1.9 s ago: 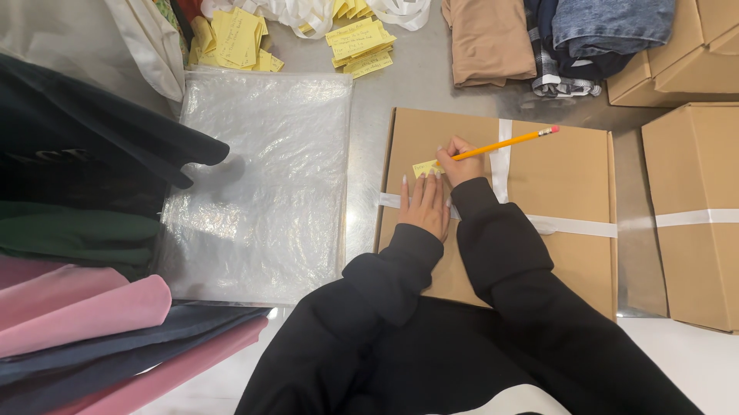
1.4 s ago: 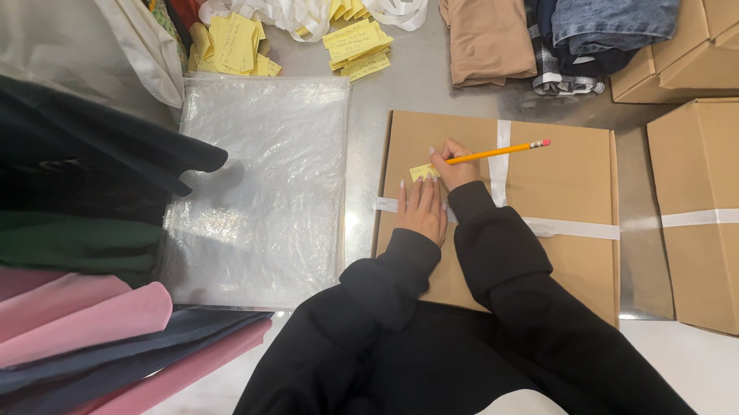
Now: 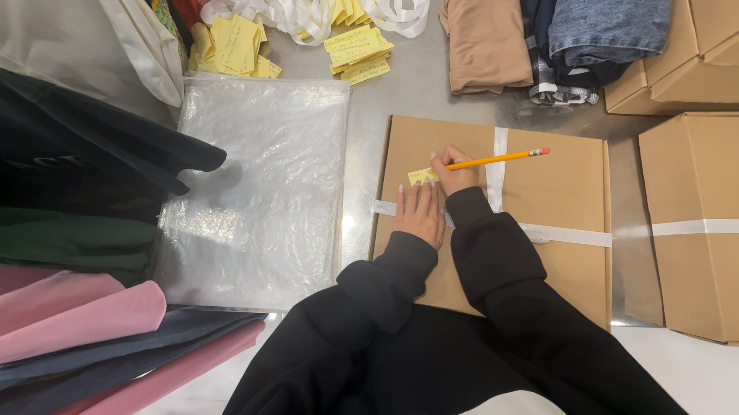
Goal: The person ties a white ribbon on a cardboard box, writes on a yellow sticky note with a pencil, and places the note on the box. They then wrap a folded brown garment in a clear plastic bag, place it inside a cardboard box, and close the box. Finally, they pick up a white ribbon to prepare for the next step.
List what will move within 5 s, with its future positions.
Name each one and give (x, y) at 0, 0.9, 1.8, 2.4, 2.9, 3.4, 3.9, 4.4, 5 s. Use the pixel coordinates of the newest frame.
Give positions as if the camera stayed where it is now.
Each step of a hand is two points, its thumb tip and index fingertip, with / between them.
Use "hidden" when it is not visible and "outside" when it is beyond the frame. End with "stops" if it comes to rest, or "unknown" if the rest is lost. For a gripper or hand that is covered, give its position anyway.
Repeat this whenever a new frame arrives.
orange pencil with pink eraser: (492, 159) (489, 161) (489, 165) (490, 159) (491, 162) (494, 163) (512, 161) (503, 161) (520, 166)
right hand: (433, 159)/(441, 169) (430, 159)/(440, 170) (434, 159)/(442, 171) (438, 159)/(445, 168) (442, 161)/(449, 170) (445, 159)/(450, 169) (455, 158)/(460, 167) (450, 158)/(458, 169) (460, 152)/(465, 163)

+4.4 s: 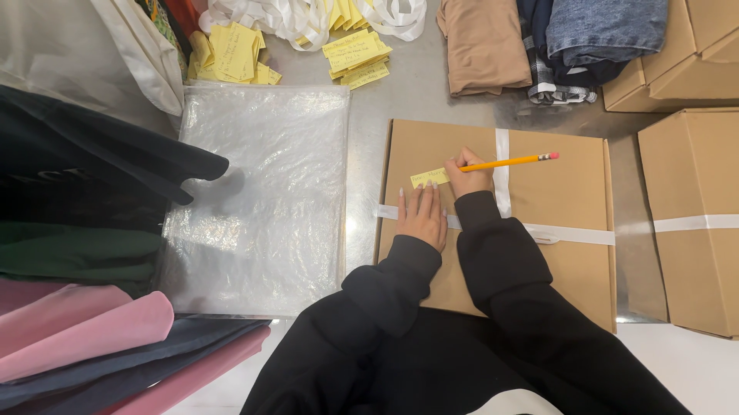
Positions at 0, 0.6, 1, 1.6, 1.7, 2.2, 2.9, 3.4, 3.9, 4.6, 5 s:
orange pencil with pink eraser: (505, 163) (522, 167) (525, 166) (477, 154) (480, 155) (472, 161) (474, 159) (481, 161) (481, 158) (496, 158) (495, 161)
yellow paper note: (435, 176) (439, 173) (439, 175) (423, 175) (422, 177) (417, 179) (419, 180) (423, 179) stops
left hand: (444, 211)/(437, 186) (442, 211)/(434, 185) (443, 212)/(435, 187) (430, 215)/(421, 188) (428, 215)/(418, 190) (429, 215)/(417, 192) (429, 215)/(416, 191) (429, 215)/(416, 190) (429, 215)/(417, 192) (433, 212)/(420, 192) (440, 213)/(429, 187)
right hand: (451, 160)/(459, 172) (461, 154)/(466, 165) (451, 148)/(465, 168) (423, 164)/(431, 172) (424, 162)/(433, 171) (422, 168)/(431, 176) (425, 169)/(432, 177) (427, 166)/(436, 176) (428, 169)/(437, 177) (437, 165)/(446, 175) (434, 165)/(443, 175)

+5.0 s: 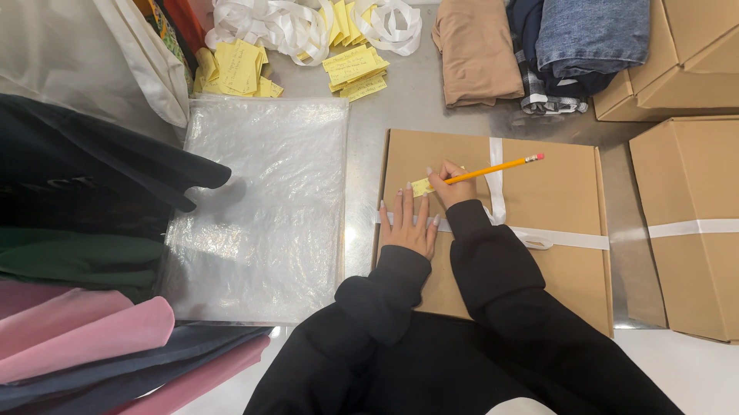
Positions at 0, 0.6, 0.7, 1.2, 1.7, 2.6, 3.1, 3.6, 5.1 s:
right hand: (430, 174)/(440, 184) (433, 175)/(441, 185) (433, 175)/(441, 184) (431, 175)/(440, 185) (431, 174)/(440, 184) (434, 179)/(443, 187) (439, 176)/(447, 185) (438, 175)/(447, 185) (446, 173)/(455, 182)

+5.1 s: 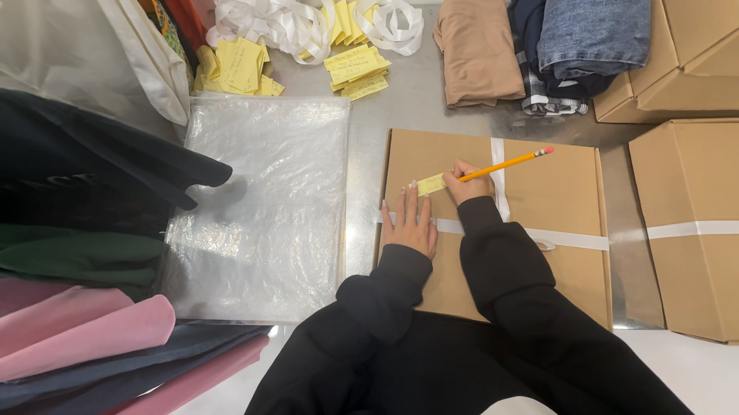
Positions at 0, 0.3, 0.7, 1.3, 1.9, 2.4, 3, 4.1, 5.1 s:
orange pencil with pink eraser: (501, 166) (499, 169) (504, 164) (505, 165) (507, 167) (510, 170) (525, 172) (489, 208) (336, 111)
yellow paper note: (434, 183) (434, 182) (436, 182) (435, 181) (436, 182) (437, 182) (440, 182) (440, 192) (314, 168)
left hand: (431, 221)/(427, 198) (431, 221)/(427, 196) (431, 222)/(426, 198) (430, 221)/(426, 197) (431, 221)/(427, 197) (430, 222)/(425, 198) (429, 223)/(425, 199) (426, 195)/(409, 183) (299, 182)/(291, 181)
right hand: (446, 175)/(456, 184) (448, 170)/(456, 182) (449, 171)/(456, 181) (452, 172)/(460, 181) (455, 172)/(462, 181) (458, 171)/(464, 181) (464, 168)/(469, 178) (456, 164)/(465, 160) (372, 116)/(371, 110)

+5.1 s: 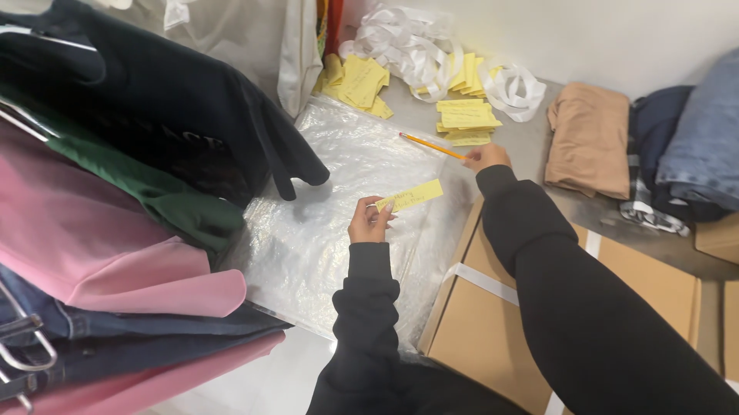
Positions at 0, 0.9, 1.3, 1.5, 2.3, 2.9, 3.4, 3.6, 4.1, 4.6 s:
orange pencil with pink eraser: (435, 148) (415, 170) stops
yellow paper note: (410, 197) (492, 231) (605, 306) (621, 323) (576, 318) (566, 309) (560, 309) (554, 311) (540, 313) (546, 312)
left hand: (392, 205)/(383, 201) (465, 220)/(465, 209) (525, 278)/(523, 269) (532, 290)/(526, 284) (519, 299)/(516, 294) (510, 296)/(509, 292) (507, 296)/(510, 292) (509, 292)/(512, 290) (522, 298)/(518, 292) (511, 269)/(507, 264)
right hand: (465, 162)/(466, 156) (524, 238)/(524, 227) (639, 321)/(648, 312) (656, 333)/(665, 324) (598, 319)/(603, 309) (586, 309)/(591, 301) (584, 309)/(587, 303) (574, 313)/(577, 305) (567, 320)/(569, 312) (606, 316)/(610, 312)

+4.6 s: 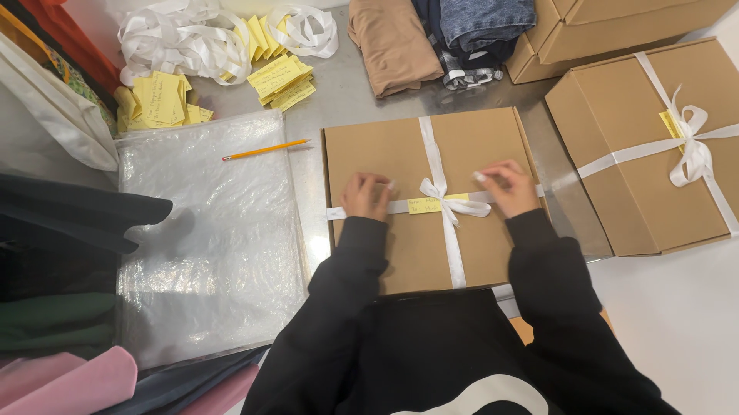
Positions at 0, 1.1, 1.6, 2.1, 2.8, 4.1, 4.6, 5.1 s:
yellow paper note: (438, 204) (480, 190) (695, 170) (719, 104) (707, 103) hidden hidden hidden
cardboard box tied with white ribbon: (435, 201) (482, 187) (696, 176) (714, 124) (703, 120) (592, 118) stops
left hand: (392, 187)/(387, 185) (367, 154)/(365, 162) (501, 134)/(501, 151) (610, 141)/(569, 132) (644, 138)/(572, 130) (276, 184)/(288, 173) (216, 171)/(230, 167) (213, 163)/(227, 159)
right hand: (478, 178)/(479, 172) (596, 173)/(573, 175) outside outside outside (437, 119)/(437, 107) (315, 123)/(314, 114) (310, 140)/(302, 127)

